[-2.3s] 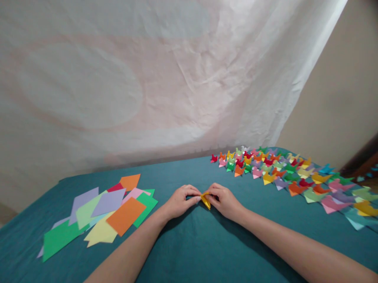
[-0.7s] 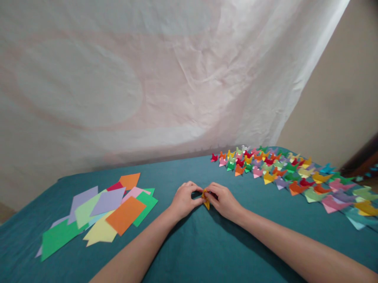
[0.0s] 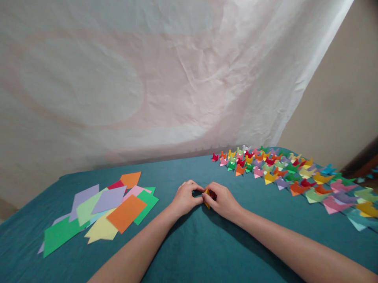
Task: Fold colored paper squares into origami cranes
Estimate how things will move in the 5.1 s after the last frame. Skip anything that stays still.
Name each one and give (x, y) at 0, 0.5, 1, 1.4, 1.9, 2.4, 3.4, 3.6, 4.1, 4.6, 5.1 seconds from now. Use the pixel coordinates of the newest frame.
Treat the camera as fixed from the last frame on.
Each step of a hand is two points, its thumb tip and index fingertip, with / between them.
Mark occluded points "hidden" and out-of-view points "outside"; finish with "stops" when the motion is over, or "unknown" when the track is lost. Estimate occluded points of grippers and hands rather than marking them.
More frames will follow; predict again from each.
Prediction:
left hand: (203, 198)/(205, 192) (204, 197)/(206, 195) (203, 196)/(205, 198) (203, 196)/(204, 198) (201, 198)/(206, 196) (202, 197)/(202, 198) (197, 199)/(205, 197) (198, 199)/(204, 197) stops
right hand: (205, 195)/(206, 197) (206, 195)/(204, 196) (207, 196)/(204, 196) (209, 196)/(205, 197) (209, 195)/(204, 197) (209, 196)/(204, 198) (209, 199)/(203, 199) (208, 199)/(203, 198) (206, 200)/(205, 200) (207, 200)/(208, 203) (207, 203)/(205, 204)

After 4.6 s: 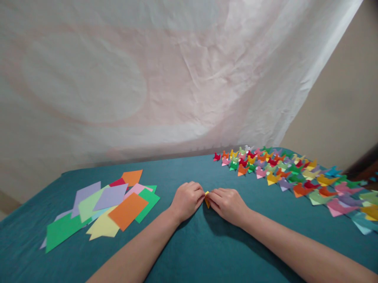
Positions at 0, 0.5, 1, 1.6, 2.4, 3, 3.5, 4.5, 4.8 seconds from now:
left hand: (205, 196)/(204, 198) (202, 198)/(206, 199) (197, 198)/(209, 197) (196, 197)/(206, 196) (198, 197)/(207, 197) (198, 198)/(208, 197) (198, 197)/(207, 196) (204, 208)/(209, 206) (203, 208)/(210, 204)
right hand: (209, 200)/(210, 202) (209, 202)/(207, 203) (211, 212)/(207, 207) (219, 200)/(203, 198) (214, 203)/(205, 201) (218, 207)/(207, 207) (220, 216)/(207, 210) stops

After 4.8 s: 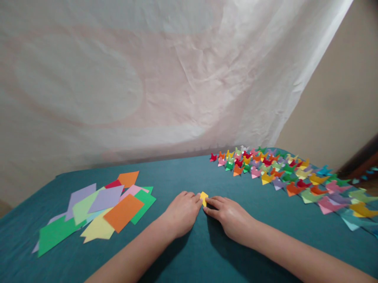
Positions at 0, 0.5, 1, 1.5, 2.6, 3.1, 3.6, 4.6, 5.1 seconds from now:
left hand: (199, 209)/(205, 205) (201, 209)/(202, 209) (201, 208)/(204, 207) (199, 214)/(205, 212) (193, 213)/(203, 212) (191, 200)/(202, 199) (196, 203)/(204, 203) (203, 206)/(203, 205) (205, 206)/(202, 206)
right hand: (215, 216)/(203, 211) (212, 215)/(204, 211) (219, 209)/(204, 201) (215, 203)/(205, 197) (212, 210)/(200, 198) stops

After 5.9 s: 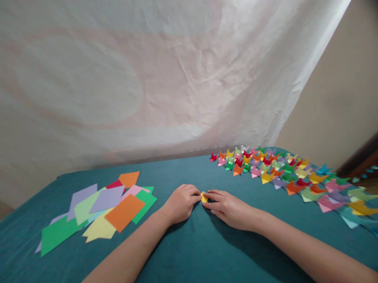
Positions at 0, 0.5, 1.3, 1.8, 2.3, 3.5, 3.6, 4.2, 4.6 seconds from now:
left hand: (197, 202)/(204, 201) (196, 203)/(205, 201) (202, 203)/(205, 195) (201, 198)/(205, 196) (202, 200)/(204, 192) (204, 201)/(204, 200) (204, 201)/(205, 200) (205, 201)/(203, 201) (204, 202)/(201, 199)
right hand: (212, 210)/(202, 207) (216, 214)/(203, 211) (211, 203)/(205, 199) (209, 200)/(204, 200) (208, 193)/(207, 196) (208, 197)/(203, 197) (209, 198)/(203, 197) (210, 200)/(202, 197) (212, 203)/(202, 199)

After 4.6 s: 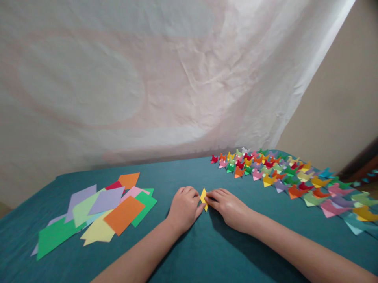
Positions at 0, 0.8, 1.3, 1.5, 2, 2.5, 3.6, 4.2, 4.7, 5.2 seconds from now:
left hand: (205, 205)/(202, 202) (206, 205)/(207, 199) (209, 209)/(211, 199) (210, 211)/(212, 201) (211, 212)/(212, 201) (211, 216)/(211, 202) (211, 218)/(209, 204) (212, 218)/(209, 205) (211, 218)/(210, 205) (202, 202)/(204, 198)
right hand: (213, 206)/(203, 202) (216, 207)/(204, 202) (216, 206)/(205, 203) (217, 206)/(205, 203) (220, 204)/(207, 203) (217, 201)/(204, 196) (210, 199)/(204, 195) (207, 194)/(204, 191) (220, 201)/(205, 195) (217, 204)/(205, 199)

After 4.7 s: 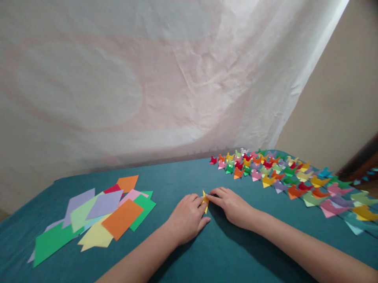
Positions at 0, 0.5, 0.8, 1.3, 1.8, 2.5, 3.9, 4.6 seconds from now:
left hand: (211, 221)/(210, 207) (202, 205)/(203, 200) (201, 206)/(205, 202) (201, 206)/(205, 202) (200, 206)/(204, 203) (198, 205)/(201, 202) (208, 216)/(211, 204) (205, 206)/(206, 204)

